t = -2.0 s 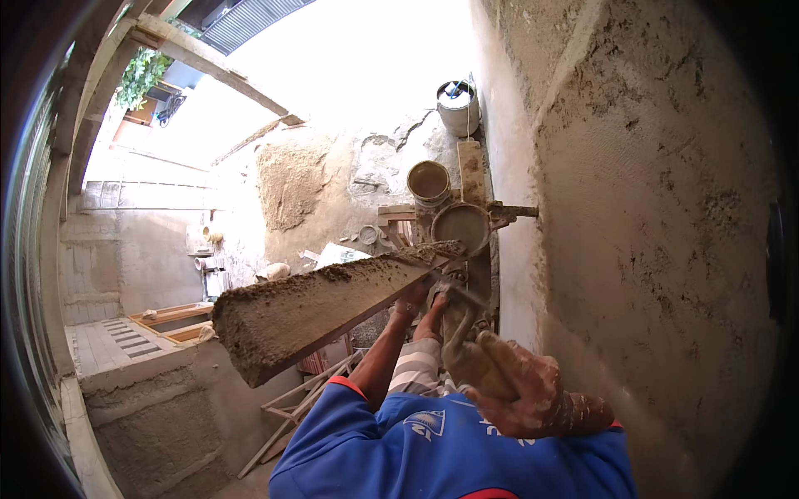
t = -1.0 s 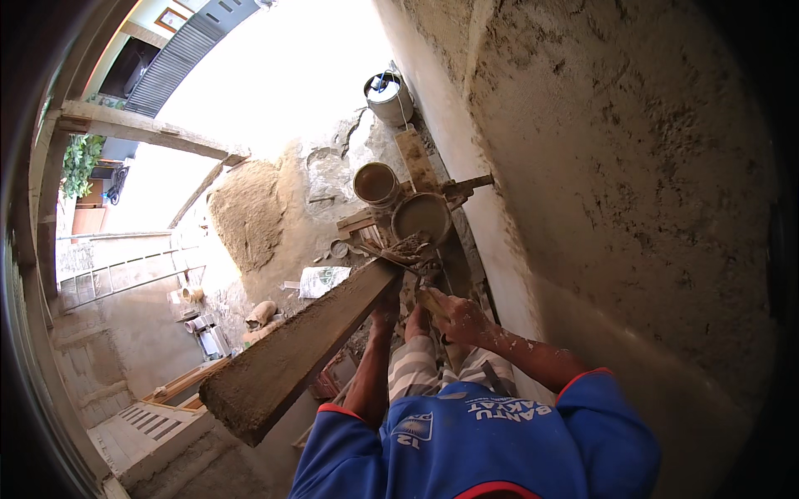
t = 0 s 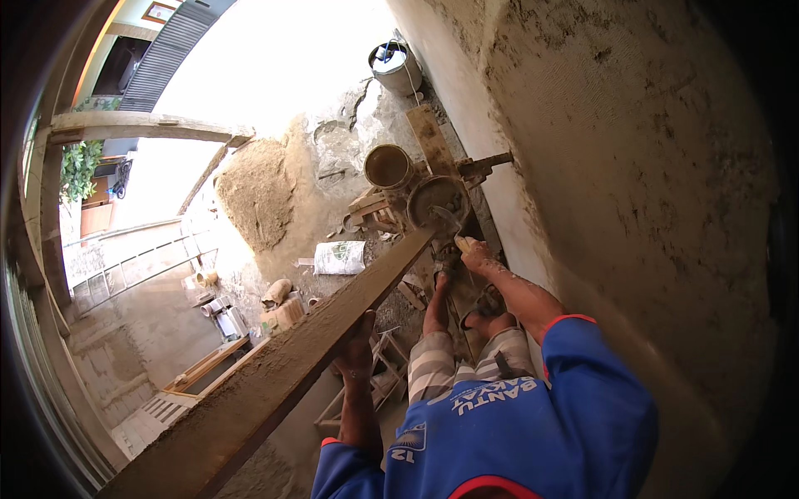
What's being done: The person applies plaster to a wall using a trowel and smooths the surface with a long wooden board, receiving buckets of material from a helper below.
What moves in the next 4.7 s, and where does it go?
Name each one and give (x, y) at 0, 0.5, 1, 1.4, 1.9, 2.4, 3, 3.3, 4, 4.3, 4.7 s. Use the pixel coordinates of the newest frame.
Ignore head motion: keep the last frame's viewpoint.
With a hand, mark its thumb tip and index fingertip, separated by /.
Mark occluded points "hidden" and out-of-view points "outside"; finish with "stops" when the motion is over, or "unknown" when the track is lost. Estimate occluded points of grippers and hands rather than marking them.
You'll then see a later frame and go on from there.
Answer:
long wooden screed board: (318, 337) (319, 349) (297, 363) (287, 362) (264, 240) (359, 23) outside outside (446, 39) (440, 72) (440, 72)
trowel with wooden handle: (454, 231) (433, 285) (450, 224) (421, 259) (509, 271) (546, 329) (542, 351) (539, 356) (533, 369) (538, 368) (532, 332)
left hand: (371, 317)/(358, 309) (359, 345)/(342, 338) (292, 395)/(260, 384) (323, 355)/(304, 345) (327, 240)/(296, 222) (412, 68)/(384, 53) (443, 53)/(419, 37) (458, 34)/(436, 17) (461, 66)/(430, 39) (410, 271)/(398, 259) (395, 327)/(386, 321)
right hand: (464, 255)/(465, 243) (465, 318)/(457, 288) (463, 252)/(466, 236) (466, 288)/(460, 264) (514, 301)/(520, 287) (536, 354)/(543, 344) (530, 359)/(534, 358) (533, 352)/(538, 350) (522, 388)/(528, 386) (528, 391)/(534, 387) (531, 355)/(535, 350)

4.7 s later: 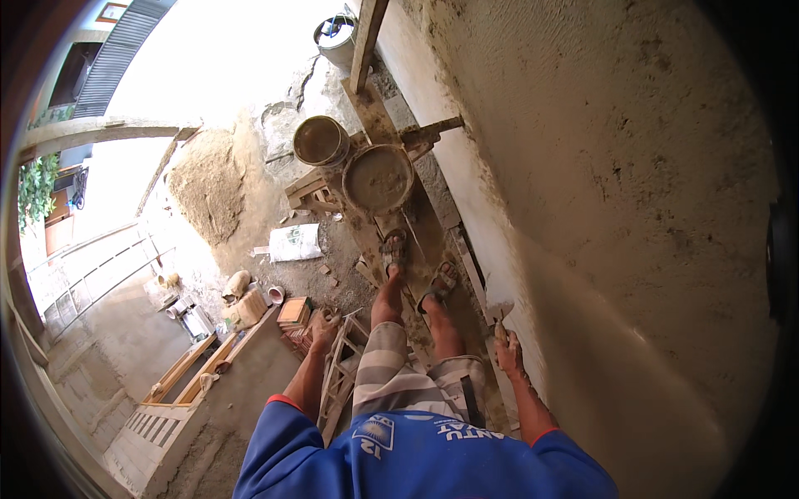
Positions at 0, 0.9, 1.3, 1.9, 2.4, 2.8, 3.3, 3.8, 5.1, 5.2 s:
trowel with wooden handle: (499, 317) (444, 225) (435, 223) (435, 215) (444, 199) (446, 197) (449, 196) (432, 228) (453, 259) (455, 239)
left hand: (343, 318)/(334, 311) (435, 212)/(415, 200) (438, 209)/(418, 195) (417, 237)/(400, 227) (411, 234)/(394, 222) (423, 217)/(401, 203) (430, 211)/(408, 199) (437, 224)/(417, 209) (453, 313)/(442, 298) (453, 312)/(442, 296)
right hand: (499, 343)/(504, 336) (418, 249)/(426, 245) (415, 241)/(428, 232) (431, 240)/(436, 231) (442, 220)/(448, 210) (449, 189)/(450, 183) (453, 204)/(452, 194) (437, 252)/(440, 246) (468, 258)/(471, 252) (470, 245)/(472, 240)

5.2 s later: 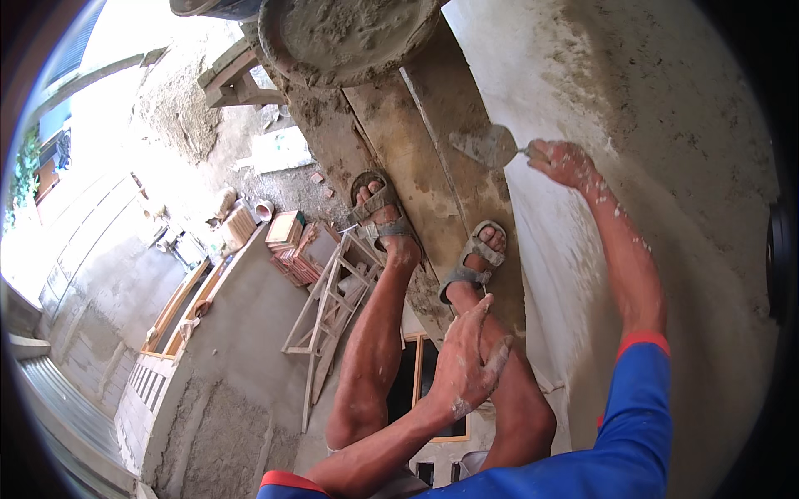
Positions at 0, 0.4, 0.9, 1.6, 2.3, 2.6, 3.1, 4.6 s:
trowel with wooden handle: (503, 148) (503, 157) (456, 136) (545, 171) (445, 156) (404, 128) (335, 130) outside
left hand: (506, 342)/(484, 297) (504, 331)/(482, 294) (504, 330)/(484, 290) (496, 336)/(478, 295) (509, 358)/(501, 327) (480, 356)/(469, 342) (402, 309)/(378, 282) (458, 281)/(436, 254)
right hand: (534, 165)/(538, 155) (511, 163)/(516, 155) (490, 136)/(497, 128) (563, 194)/(571, 188) (475, 191)/(476, 169) (408, 174)/(416, 151) (336, 175)/(342, 152) (401, 19)/(418, 20)

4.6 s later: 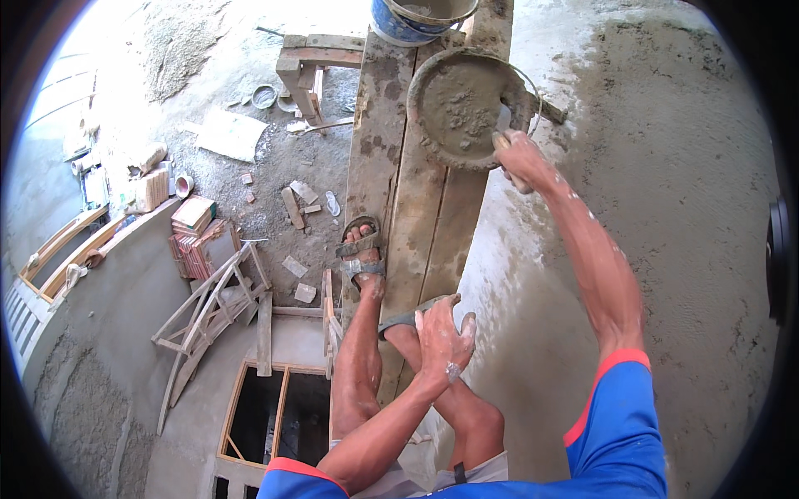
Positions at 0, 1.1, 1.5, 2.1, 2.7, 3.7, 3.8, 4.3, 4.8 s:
trowel with wooden handle: (506, 127) (511, 82) (496, 120) (476, 108) (529, 101) (513, 135) (533, 174) (523, 424) (488, 430)
left hand: (471, 318)/(456, 299) (470, 308)/(458, 291) (473, 308)/(463, 295) (457, 312)/(450, 295) (469, 320)/(461, 303) (462, 314)/(459, 296) (445, 308)/(443, 290) (287, 357)/(283, 343) (225, 424)/(225, 414)
right hand: (504, 149)/(505, 151) (529, 117)/(526, 117) (501, 157)/(498, 148) (474, 152)/(471, 147) (533, 137)/(530, 137) (520, 172)/(521, 160) (532, 213)/(532, 198) (514, 444)/(511, 436) (483, 444)/(484, 437)

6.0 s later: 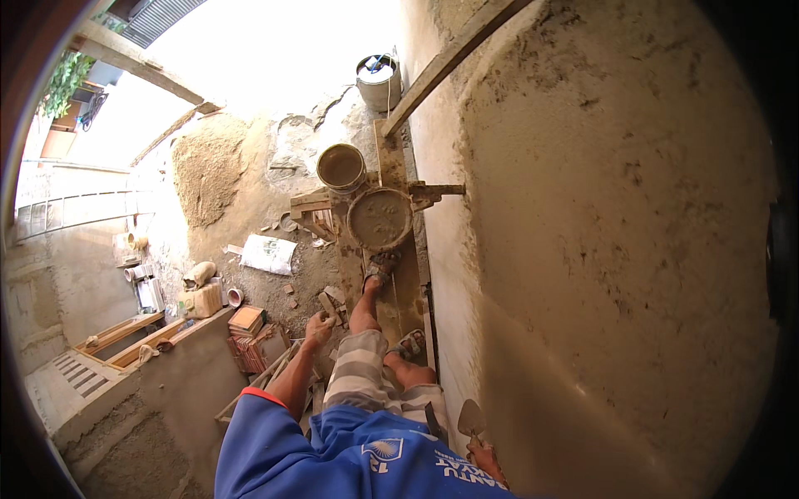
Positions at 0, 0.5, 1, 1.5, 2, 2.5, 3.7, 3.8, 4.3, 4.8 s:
trowel with wooden handle: (473, 428) (468, 412) (468, 405) (467, 397) (464, 402) (458, 403) (449, 397) (449, 396) (447, 393) (445, 388)
blue and white water bucket: (341, 168) (341, 168) (346, 170) (349, 207) (378, 257) (371, 252) (378, 241) (374, 240) (371, 243) (366, 242)
left hand: (336, 315)/(334, 314) (344, 197)/(340, 195) (326, 187)/(320, 182) (316, 229)/(303, 202) (345, 273)/(339, 244) (344, 259)/(338, 237) (357, 237)/(359, 220) (354, 237)/(357, 225) (350, 236)/(354, 232) (347, 236)/(350, 234)
right hand: (471, 446)/(474, 443) (465, 427)/(466, 427) (468, 424)/(469, 424) (466, 418)/(466, 419) (462, 424)/(462, 424) (455, 427)/(455, 425) (445, 420)/(444, 418) (444, 418)/(444, 417) (443, 417)/(442, 415) (442, 411)/(441, 408)

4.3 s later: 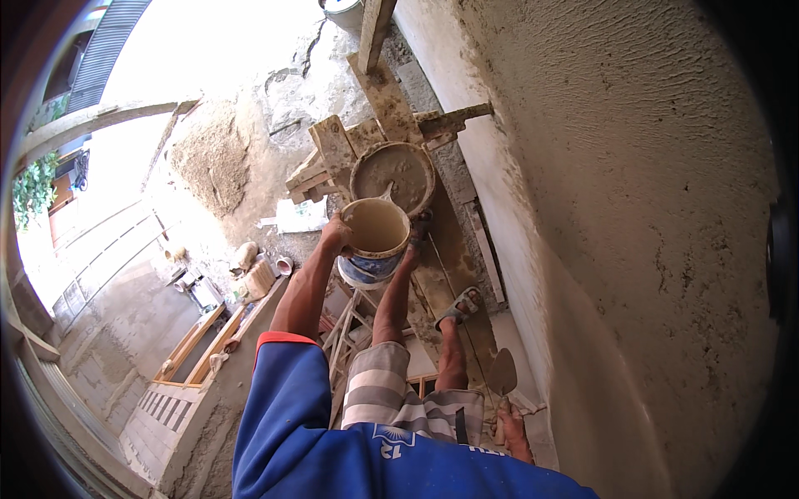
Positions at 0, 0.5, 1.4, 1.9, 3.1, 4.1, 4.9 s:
trowel with wooden handle: (503, 382) (501, 378) (464, 213) (432, 127) (447, 280) (465, 266) (449, 280)
wide mortar bucket with handle: (393, 178) (393, 178) (393, 178) (393, 178) (455, 297) (454, 285) (449, 290)
blue and white water bucket: (373, 237) (368, 238) (304, 150) (317, 143) (319, 137) stops
left hand: (349, 227)/(354, 217) (346, 227)/(349, 220) (297, 180)/(292, 176) (315, 169)/(307, 162) (404, 420)/(400, 415) (408, 384)/(403, 373) (467, 364)/(464, 354)
right hand: (500, 411)/(500, 406) (498, 407)/(498, 400) (455, 242)/(460, 242) (429, 157)/(436, 152) (441, 314)/(451, 296) (464, 299)/(470, 289) (449, 310)/(456, 299)

